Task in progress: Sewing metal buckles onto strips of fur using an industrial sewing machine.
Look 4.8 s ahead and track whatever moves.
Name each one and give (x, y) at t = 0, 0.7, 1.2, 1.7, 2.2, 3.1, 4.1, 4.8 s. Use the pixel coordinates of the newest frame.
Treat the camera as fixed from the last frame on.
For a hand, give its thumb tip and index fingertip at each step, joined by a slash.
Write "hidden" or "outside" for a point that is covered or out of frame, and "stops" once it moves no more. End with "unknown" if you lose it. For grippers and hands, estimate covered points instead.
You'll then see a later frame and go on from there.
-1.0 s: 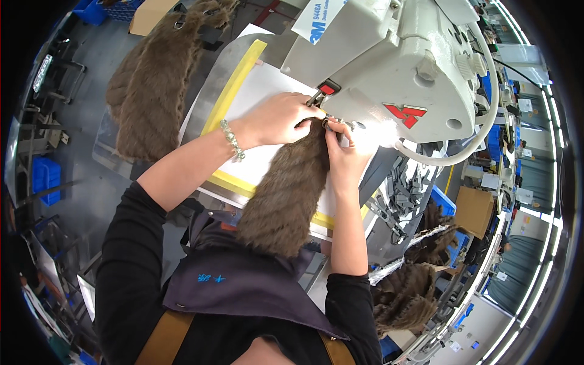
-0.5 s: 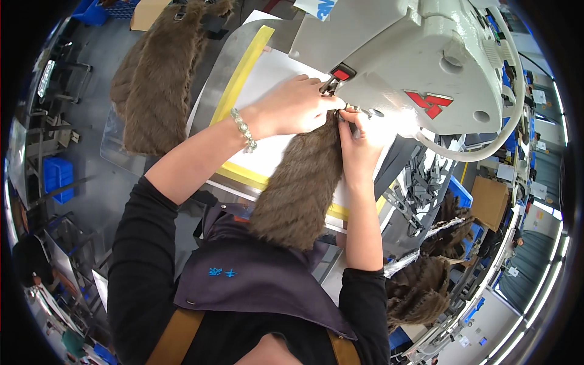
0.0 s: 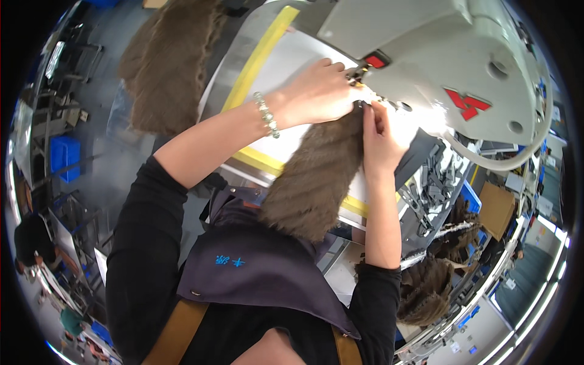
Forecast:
left hand: (345, 99)/(352, 94) (357, 96)/(359, 94) (341, 97)/(358, 93) (346, 103)/(349, 98) (347, 104)/(360, 98) (346, 100)/(353, 97) (349, 109)/(363, 102) (345, 118)/(356, 111)

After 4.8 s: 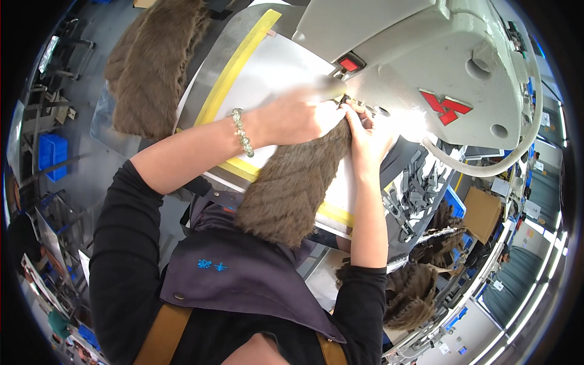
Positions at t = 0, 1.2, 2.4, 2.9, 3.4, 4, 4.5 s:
left hand: (323, 122)/(335, 115) (329, 117)/(334, 108) (324, 116)/(334, 105) (323, 114)/(334, 107) (328, 114)/(339, 103) (320, 115)/(334, 99) (318, 120)/(331, 105)

